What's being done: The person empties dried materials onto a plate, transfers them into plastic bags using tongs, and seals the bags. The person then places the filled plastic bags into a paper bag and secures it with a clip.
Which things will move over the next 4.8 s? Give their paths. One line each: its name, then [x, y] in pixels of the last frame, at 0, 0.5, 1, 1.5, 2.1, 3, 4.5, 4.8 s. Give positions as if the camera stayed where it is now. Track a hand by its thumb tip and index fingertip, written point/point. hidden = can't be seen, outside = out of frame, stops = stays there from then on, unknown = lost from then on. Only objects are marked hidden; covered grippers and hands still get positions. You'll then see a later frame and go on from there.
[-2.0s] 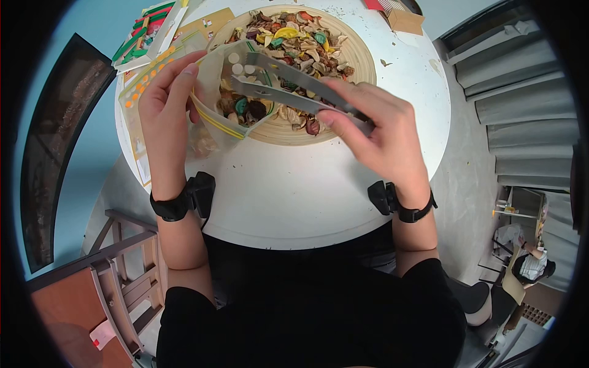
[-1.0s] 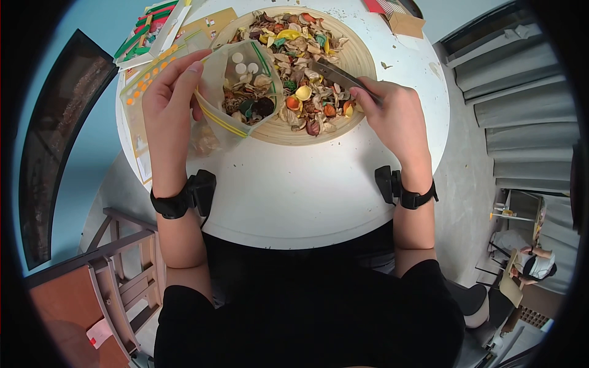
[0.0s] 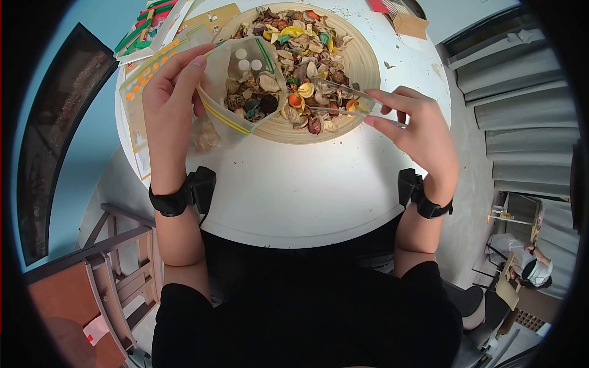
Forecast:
clear zip bag with yellow-green seal: [234, 94] [234, 94] [233, 93] [230, 94] [215, 103] [155, 115] [207, 107] [203, 108]
metal tongs: [354, 103] [340, 89] [326, 72] [362, 67] [311, 82] [275, 9] [342, 73] [339, 45]
left hand: [200, 58]/[213, 49] [200, 59]/[213, 49] [201, 59]/[214, 49] [195, 57]/[209, 46] [190, 61]/[201, 46] [100, 104]/[111, 66] [188, 58]/[200, 42] [172, 60]/[183, 44]
right hand: [374, 120]/[371, 90] [355, 102]/[362, 90] [341, 96]/[350, 75] [378, 88]/[380, 75] [324, 100]/[334, 81] [305, 44]/[330, 22] [353, 102]/[363, 94] [353, 70]/[362, 65]

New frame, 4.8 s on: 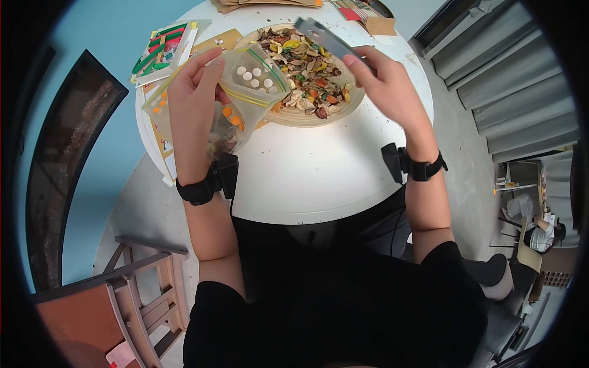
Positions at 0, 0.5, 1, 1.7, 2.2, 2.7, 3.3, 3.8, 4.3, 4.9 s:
clear zip bag with yellow-green seal: [242, 98] [245, 92] [253, 91] [250, 93] [248, 95] [248, 95] [229, 87] [247, 87] [257, 87] [254, 86]
metal tongs: [333, 45] [343, 60] [349, 56] [359, 90] [357, 79] [332, 65] [312, 53] [351, 72] [333, 76] [334, 67]
left hand: [220, 59]/[221, 51] [224, 59]/[224, 51] [227, 59]/[229, 48] [220, 63]/[223, 53] [221, 64]/[222, 57] [218, 64]/[219, 55] [183, 57]/[190, 46] [216, 59]/[220, 50] [229, 58]/[228, 47] [222, 59]/[224, 48]
right hand: [346, 58]/[351, 58] [348, 66]/[353, 63] [361, 65]/[360, 63] [374, 97]/[371, 84] [369, 87]/[365, 78] [344, 79]/[341, 64] [324, 57]/[323, 45] [362, 80]/[360, 69] [345, 87]/[348, 80] [348, 75]/[352, 77]

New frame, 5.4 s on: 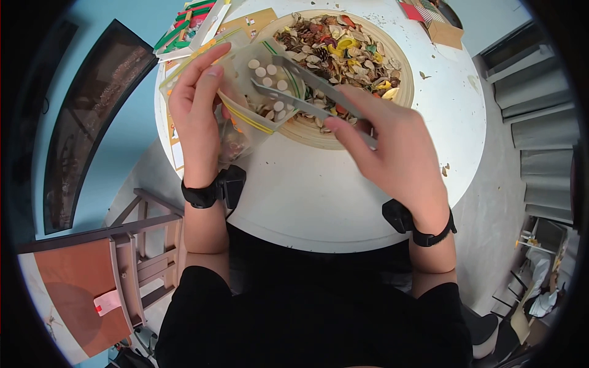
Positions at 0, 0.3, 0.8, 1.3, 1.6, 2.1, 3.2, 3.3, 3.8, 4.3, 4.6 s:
metal tongs: [313, 98] [411, 65] [392, 85] [395, 78] [370, 72] [400, 70] [352, 79] [394, 69] [391, 99] [395, 77] [345, 77]
right hand: [335, 122]/[347, 104] [421, 82]/[425, 82] [400, 99]/[410, 91] [407, 93]/[411, 87] [384, 98]/[389, 82] [408, 82]/[419, 75] [374, 104]/[377, 80] [404, 92]/[405, 80] [401, 109]/[408, 97] [410, 95]/[413, 84] [364, 107]/[369, 82]

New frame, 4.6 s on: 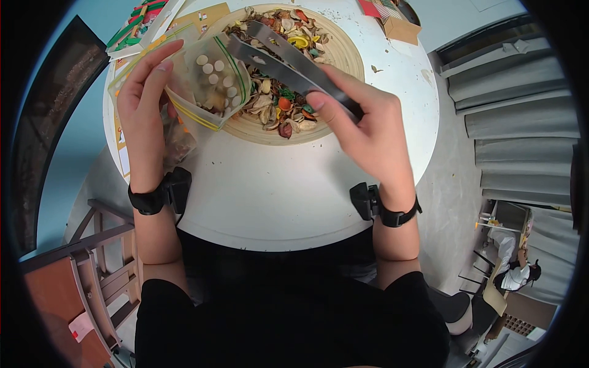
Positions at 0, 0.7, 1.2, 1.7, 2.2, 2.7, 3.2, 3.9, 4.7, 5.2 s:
clear zip bag with yellow-green seal: [201, 97] [201, 97] [201, 97] [200, 97] [200, 98] [200, 97] [201, 96] [199, 99] [184, 110] [193, 110]
metal tongs: [293, 70] [341, 91] [343, 74] [342, 69] [334, 89] [324, 71] [342, 85] [334, 75] [332, 103] [331, 79]
left hand: [164, 63]/[180, 43] [163, 64]/[180, 44] [163, 65]/[179, 45] [163, 65]/[179, 45] [165, 64]/[181, 47] [166, 64]/[181, 46] [165, 62]/[181, 45] [167, 64]/[181, 47] [155, 62]/[174, 47] [171, 70]/[189, 56]
right hand: [311, 99]/[318, 74] [351, 104]/[357, 89] [359, 92]/[361, 83] [356, 89]/[362, 79] [343, 101]/[353, 88] [336, 95]/[343, 78] [354, 98]/[361, 87] [346, 93]/[351, 80] [348, 123]/[353, 100] [350, 97]/[353, 82]

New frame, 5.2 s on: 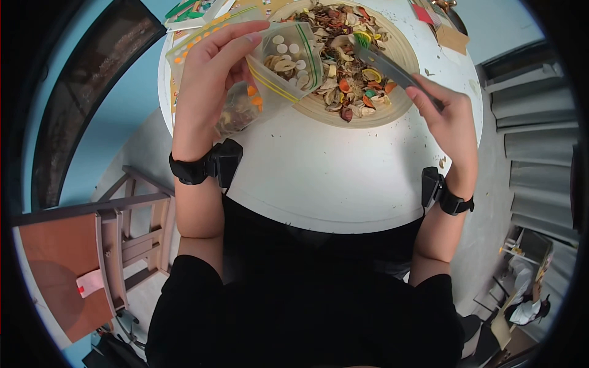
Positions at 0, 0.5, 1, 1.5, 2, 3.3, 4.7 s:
clear zip bag with yellow-green seal: [269, 77] [266, 71] [235, 63] [237, 77] [256, 82] [261, 78] [264, 75]
metal tongs: [394, 73] [416, 69] [421, 92] [395, 86] [371, 74] [409, 62] [400, 73]
left hand: [254, 36]/[268, 29] [230, 22]/[242, 8] [160, 38]/[175, 15] [198, 40]/[199, 26] [228, 39]/[233, 25] [228, 33]/[237, 16] [237, 33]/[243, 19]
right hand: [410, 91]/[413, 79] [424, 82]/[429, 77] [429, 104]/[434, 101] [405, 98]/[404, 92] [388, 100]/[388, 74] [418, 74]/[422, 64] [411, 85]/[410, 83]

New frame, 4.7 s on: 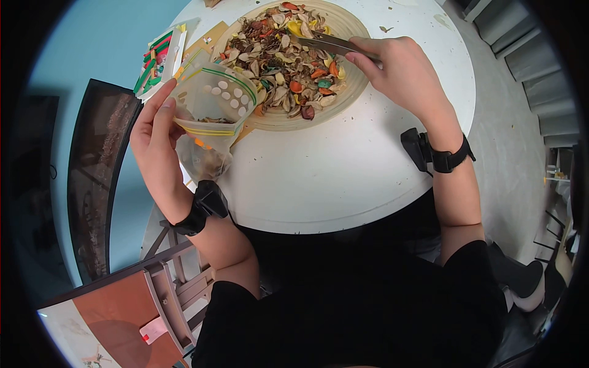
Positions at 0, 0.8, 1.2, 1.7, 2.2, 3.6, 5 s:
metal tongs: [337, 47] [350, 42] [354, 56] [348, 52] [287, 64] [331, 48] [334, 50]
right hand: [353, 54]/[354, 51] [362, 49]/[365, 42] [365, 64]/[362, 49] [364, 59]/[358, 50] [320, 79]/[314, 46] [348, 56]/[350, 47] [348, 55]/[348, 49]

